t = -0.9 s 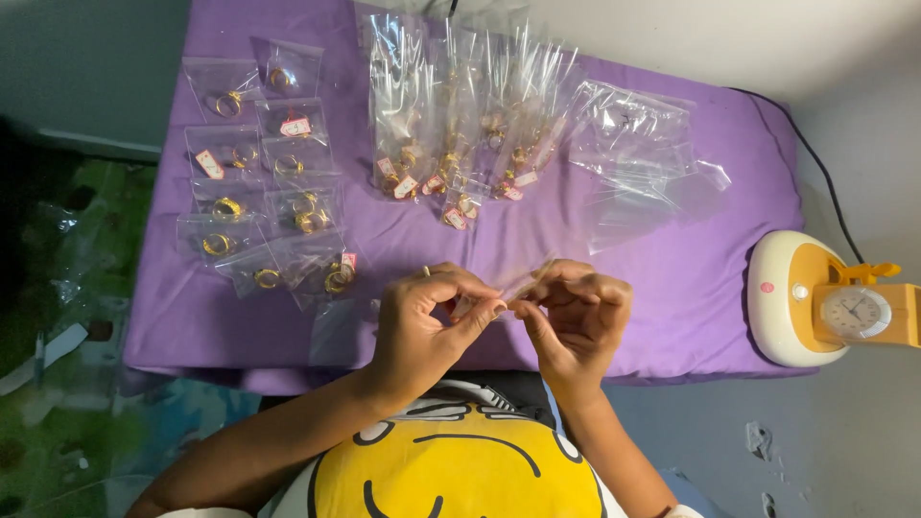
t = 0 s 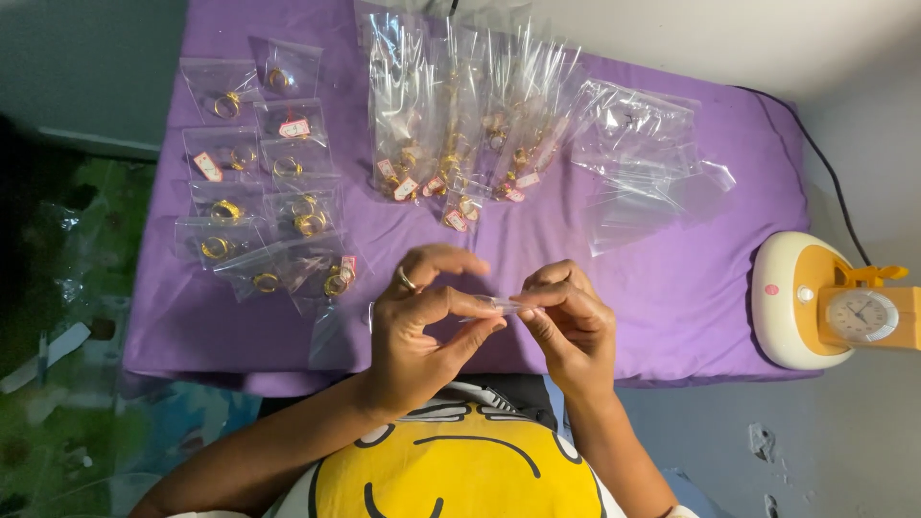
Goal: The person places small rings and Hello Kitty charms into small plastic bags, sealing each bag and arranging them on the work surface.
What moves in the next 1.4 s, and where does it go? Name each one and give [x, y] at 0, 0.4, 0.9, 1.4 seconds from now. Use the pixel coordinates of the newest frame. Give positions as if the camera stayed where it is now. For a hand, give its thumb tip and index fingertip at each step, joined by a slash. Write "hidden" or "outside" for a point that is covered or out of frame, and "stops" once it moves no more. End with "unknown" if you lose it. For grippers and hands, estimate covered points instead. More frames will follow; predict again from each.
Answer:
small clear zip bag with gold jewelry: [508, 307] [563, 265] [452, 280] [438, 281]
small clear bag with ring and tag: hidden [388, 319] [406, 277] [400, 264]
left hand: [503, 315]/[496, 313] [401, 357]/[404, 337] [408, 346]/[410, 288] [410, 331]/[401, 272]
right hand: [520, 302]/[514, 296] [582, 255]/[581, 243] [465, 266]/[463, 249] [449, 273]/[453, 244]

